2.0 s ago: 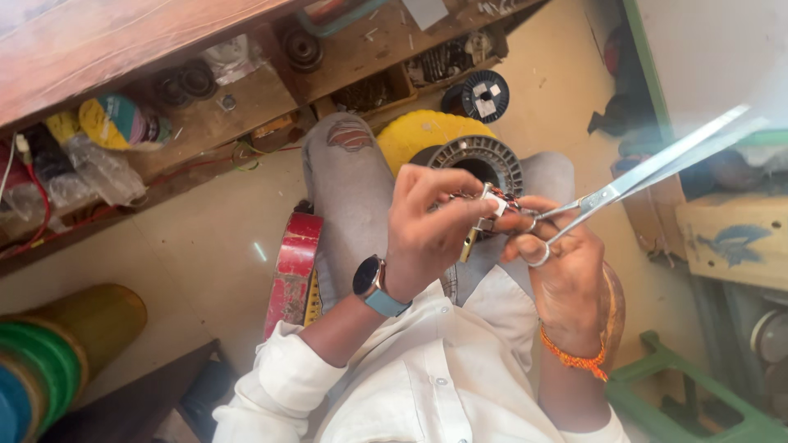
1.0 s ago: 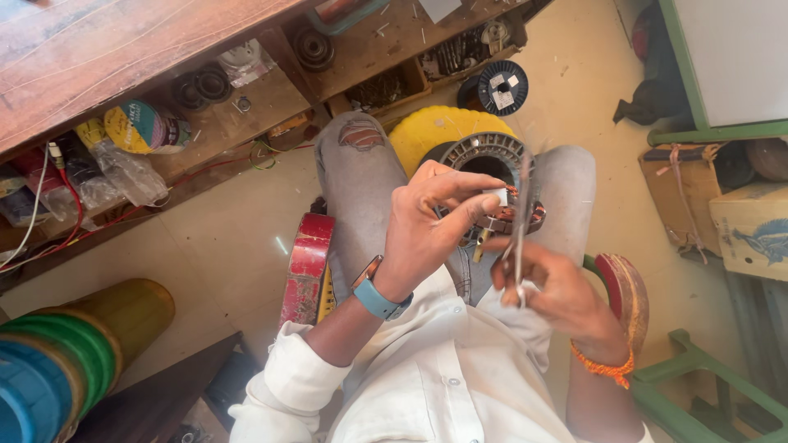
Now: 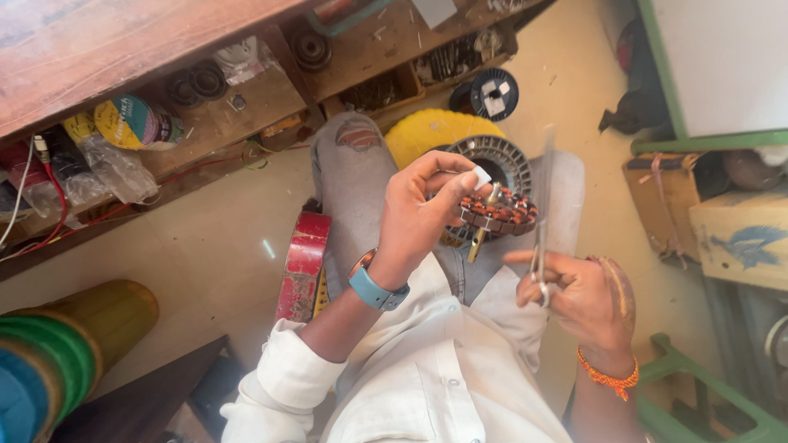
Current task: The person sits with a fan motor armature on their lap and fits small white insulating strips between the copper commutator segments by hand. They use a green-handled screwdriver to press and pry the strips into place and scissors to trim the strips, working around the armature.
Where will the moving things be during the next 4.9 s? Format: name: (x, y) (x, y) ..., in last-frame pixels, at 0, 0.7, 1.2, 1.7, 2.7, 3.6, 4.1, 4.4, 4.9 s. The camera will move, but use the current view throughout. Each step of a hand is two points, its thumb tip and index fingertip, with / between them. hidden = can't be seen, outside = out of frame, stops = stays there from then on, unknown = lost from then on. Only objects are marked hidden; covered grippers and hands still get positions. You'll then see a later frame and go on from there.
steel scissors: (544, 221) outside outside stops
small white insulating strip: (480, 177) (458, 125) (447, 111) (462, 167) (475, 207) (479, 224) (474, 213) (473, 210) (479, 213)
left hand: (468, 178)/(472, 171) (456, 119)/(457, 108) (442, 103)/(445, 101) (458, 148)/(464, 159) (469, 215)/(470, 209) (471, 220)/(472, 215) (468, 214)/(462, 210) (473, 221)/(476, 217) (484, 233)/(485, 220)
right hand: (528, 288)/(514, 261) (343, 1)/outside (421, 66)/(412, 37) (473, 167)/(463, 148) (476, 203)/(480, 189) (486, 230)/(494, 218) (480, 223)/(478, 202) (474, 211)/(466, 201) (474, 221)/(475, 193)

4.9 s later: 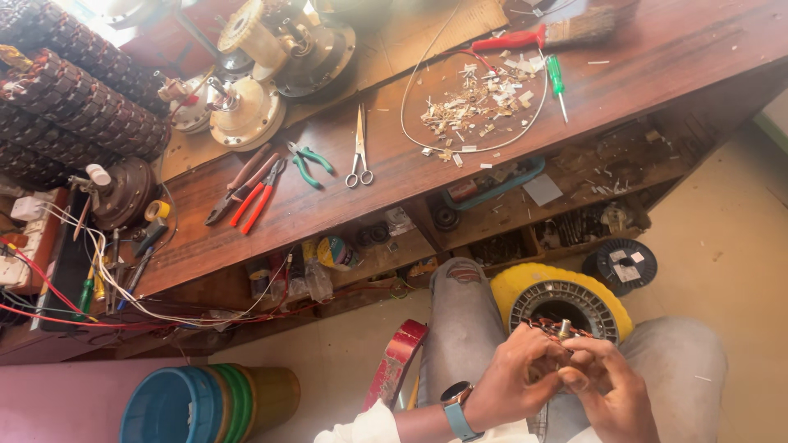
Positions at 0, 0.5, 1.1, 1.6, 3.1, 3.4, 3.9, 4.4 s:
left hand: (560, 376)/(560, 362) (559, 360)/(555, 345) (546, 355)/(553, 347) (551, 363)/(553, 354) (551, 356)/(548, 352) (547, 359)/(550, 350) (554, 369)/(556, 352) (545, 382)/(550, 372)
right hand: (567, 372)/(570, 346) (568, 358)/(559, 338) (562, 364)/(565, 344) (566, 366)/(567, 352) (570, 359)/(563, 345) (565, 357)/(563, 346) (565, 360)/(562, 352) (567, 376)/(564, 379)

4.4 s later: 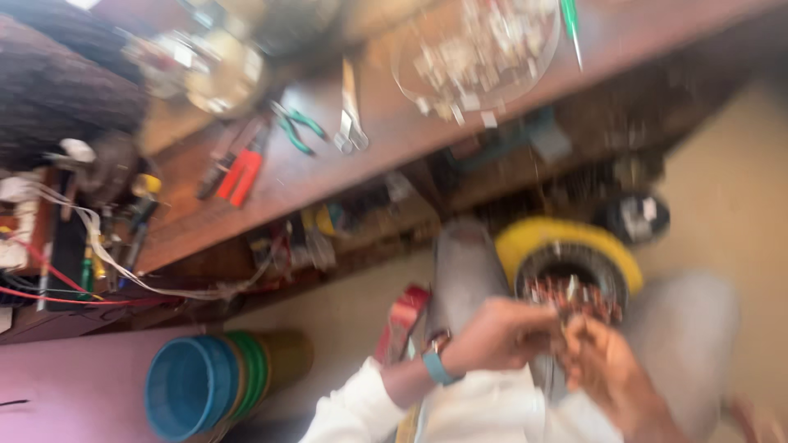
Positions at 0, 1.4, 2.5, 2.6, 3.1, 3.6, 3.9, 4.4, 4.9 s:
small white insulating strip: (561, 322) (611, 299) (601, 290) (598, 291) (597, 291) (598, 302) (605, 305) (612, 306) (615, 289)
copper-wound fan motor armature: (571, 299) (586, 292) (590, 289) (589, 290) (582, 290) (588, 302) (594, 301) (606, 301) (604, 294)
left hand: (549, 343)/(553, 333) (584, 308)/(600, 255) (592, 303)/(606, 275) (593, 305)/(606, 277) (585, 294)/(590, 280) (590, 308)/(601, 286) (599, 312)/(598, 284) (609, 315)/(606, 285) (607, 308)/(609, 274)
right hand: (572, 335)/(568, 337) (617, 297)/(622, 298) (614, 295)/(614, 287) (610, 296)/(610, 287) (607, 297)/(611, 287) (612, 312)/(614, 302) (619, 312)/(617, 303) (625, 318)/(614, 303) (627, 302)/(614, 290)

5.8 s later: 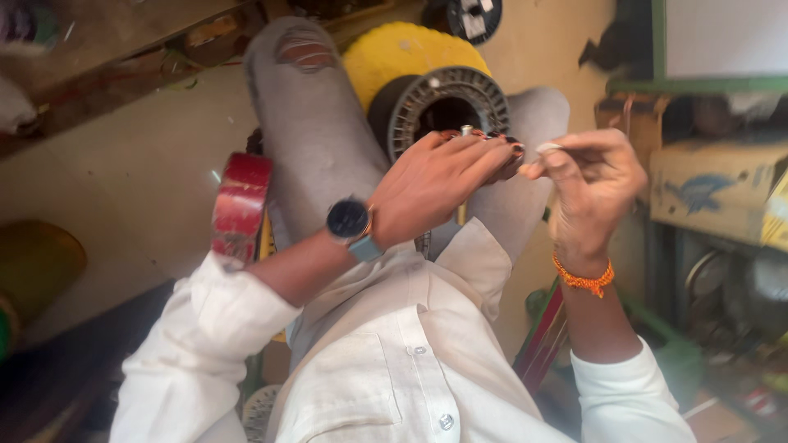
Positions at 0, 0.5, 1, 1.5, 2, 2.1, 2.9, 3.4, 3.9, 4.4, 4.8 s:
steel scissors: hidden hidden outside outside outside outside (432, 114) (430, 109) (435, 115) stops
small white insulating strip: (545, 148) (486, 173) (409, 81) hidden hidden hidden (391, 56) (389, 51) (397, 58) stops
copper-wound fan motor armature: (474, 150) (455, 158) stops
left hand: (471, 188)/(508, 148) (476, 176)/(479, 133) (412, 74)/(417, 60) (374, 2)/outside (369, 0)/outside (363, 3)/outside (374, 51)/(383, 54) (371, 45)/(380, 49) (381, 50)/(389, 53) stops
right hand: (552, 151)/(565, 147) (501, 163)/(527, 145) (435, 38)/(428, 23) unknown

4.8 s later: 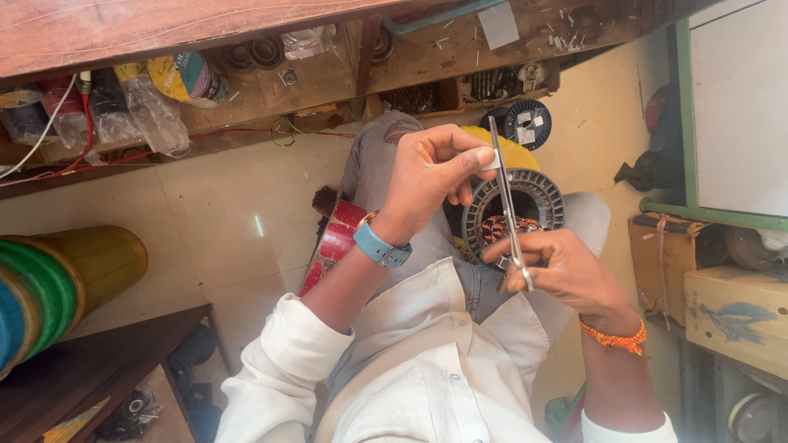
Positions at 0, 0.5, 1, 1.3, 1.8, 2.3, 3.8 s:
steel scissors: (507, 203) (584, 165) (527, 88) outside outside stops
small white insulating strip: (491, 159) (487, 137) (470, 127) (461, 126) (456, 145) (621, 212) (535, 245)
copper-wound fan motor armature: (512, 235) (512, 235) (512, 235) (512, 235) (512, 235) (512, 235) (533, 216)
left hand: (483, 153)/(485, 157) (474, 137)/(478, 139) (463, 129)/(465, 132) (459, 108)/(466, 114) (453, 132)/(469, 140) (509, 283)/(529, 245) (537, 230)/(550, 194)
right hand: (520, 276)/(492, 255) (542, 239)/(525, 211) (512, 178)/(499, 128) outside (470, 146)/(450, 126) (628, 216)/(616, 212) (538, 242)/(548, 245)

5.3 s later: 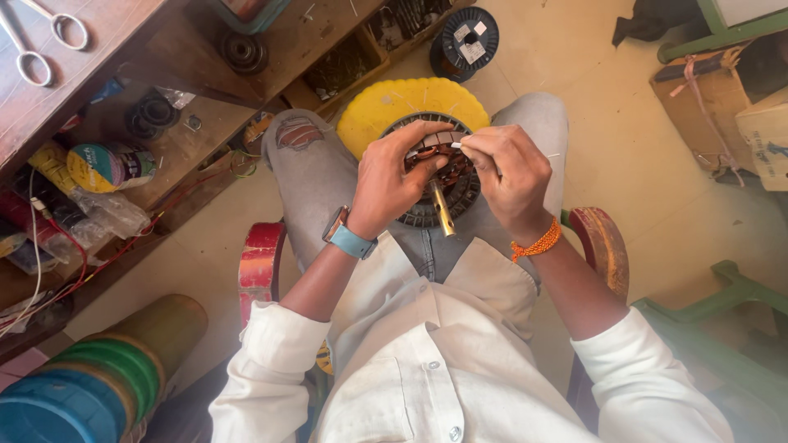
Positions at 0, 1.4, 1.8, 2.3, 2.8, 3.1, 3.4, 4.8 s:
small white insulating strip: (457, 145) (439, 161) (438, 166) (441, 165) (451, 165) (455, 163) (455, 158) (470, 169)
copper-wound fan motor armature: (438, 150) (427, 162) (429, 161) (429, 162) (436, 163) (435, 162) (437, 157) (447, 168)
left hand: (445, 163)/(448, 125) (432, 166)/(435, 135) (436, 174)/(438, 144) (441, 175)/(442, 143) (451, 173)/(448, 143) (452, 173)/(449, 141) (447, 170)/(447, 141) (449, 181)/(457, 158)
right hand: (466, 142)/(473, 138) (452, 164)/(452, 152) (451, 170)/(449, 162) (462, 176)/(447, 165) (471, 173)/(454, 165) (471, 175)/(452, 163) (470, 167)/(452, 157) (467, 172)/(476, 148)

